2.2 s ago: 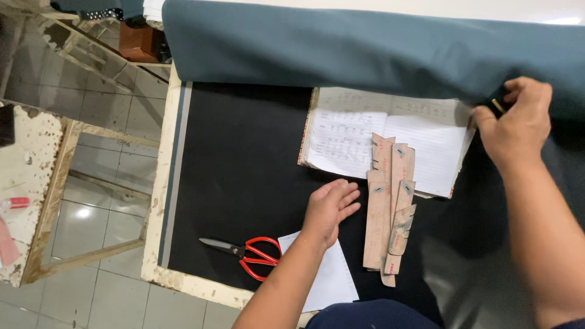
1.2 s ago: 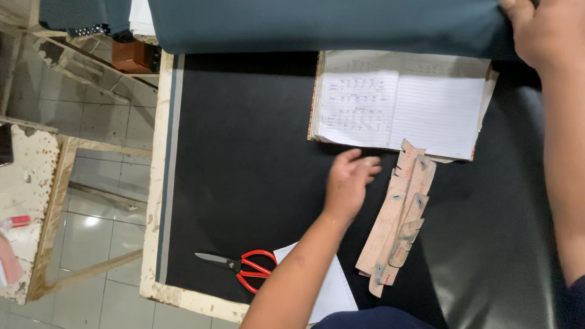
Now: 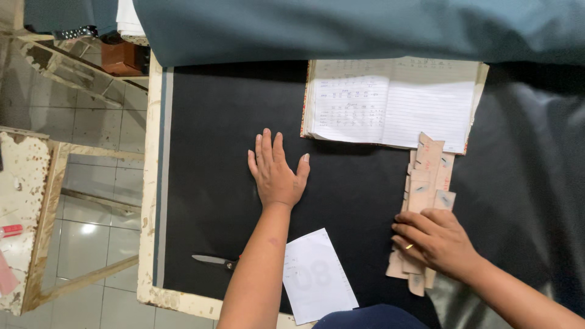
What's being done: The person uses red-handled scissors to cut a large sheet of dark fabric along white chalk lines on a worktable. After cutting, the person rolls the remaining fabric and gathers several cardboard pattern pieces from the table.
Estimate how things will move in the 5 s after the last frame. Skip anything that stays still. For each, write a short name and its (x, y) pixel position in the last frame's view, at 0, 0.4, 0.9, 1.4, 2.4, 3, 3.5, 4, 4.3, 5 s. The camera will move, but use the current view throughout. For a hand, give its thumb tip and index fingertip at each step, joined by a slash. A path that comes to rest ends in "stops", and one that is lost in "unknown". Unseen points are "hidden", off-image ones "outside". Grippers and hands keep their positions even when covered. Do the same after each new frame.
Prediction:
bunch of cardboard pattern pieces: (424, 210) (434, 211) (446, 214) (498, 216) (501, 212) (501, 212) (501, 212) (505, 220) (500, 217) (494, 196)
left hand: (306, 157)/(278, 134) (305, 157)/(277, 134) (305, 158)/(278, 135) (306, 159)/(279, 136) (305, 158)/(277, 135) (306, 158)/(278, 136) (305, 159)/(277, 136) (307, 155)/(278, 132) (313, 156)/(284, 125) (261, 291)/(243, 264)
right hand: (397, 242)/(395, 227) (403, 239)/(403, 228) (416, 242)/(415, 230) (441, 224)/(453, 216) (361, 140)/(367, 114) (361, 142)/(357, 126) (360, 139)/(352, 127) (462, 245)/(496, 231) (471, 250)/(530, 251) (451, 211)/(513, 220)

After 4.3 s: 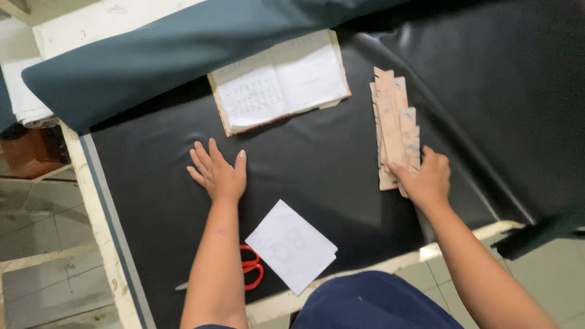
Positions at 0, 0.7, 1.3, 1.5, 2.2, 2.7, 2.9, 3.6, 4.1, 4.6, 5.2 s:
bunch of cardboard pattern pieces: (395, 133) (382, 119) (383, 123) (389, 140) (390, 145) (361, 153) (292, 197) (272, 220) (268, 228) (280, 220) (293, 215)
red-handled scissors: (245, 270) (245, 270) (222, 279) (201, 273) (224, 95) (215, 100) stops
left hand: (243, 151)/(208, 137) (252, 288)/(224, 273) (251, 285)/(215, 256) (234, 271)/(187, 251) (246, 110)/(223, 74) (289, 219)/(278, 197) (291, 210)/(297, 195) (288, 236)/(283, 212) (288, 239)/(281, 215) (283, 232)/(288, 213) (307, 249)/(305, 223)
right hand: (392, 167)/(427, 148) (364, 145)/(405, 131) (370, 146)/(396, 136) (375, 162)/(392, 155) (379, 167)/(407, 162) (355, 180)/(365, 174) (303, 220)/(303, 208) (303, 241)/(310, 225) (301, 250)/(310, 225) (307, 232)/(310, 219) (314, 230)/(314, 217)

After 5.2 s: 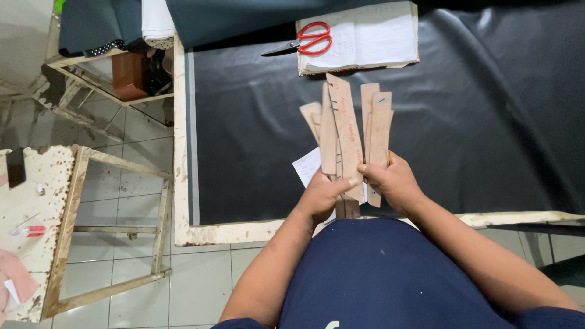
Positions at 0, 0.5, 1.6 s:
left hand: (352, 179)/(355, 159) (355, 181)/(357, 161) (344, 170)/(344, 153)
right hand: (361, 167)/(362, 160) (364, 162)/(365, 154) (379, 174)/(374, 168)

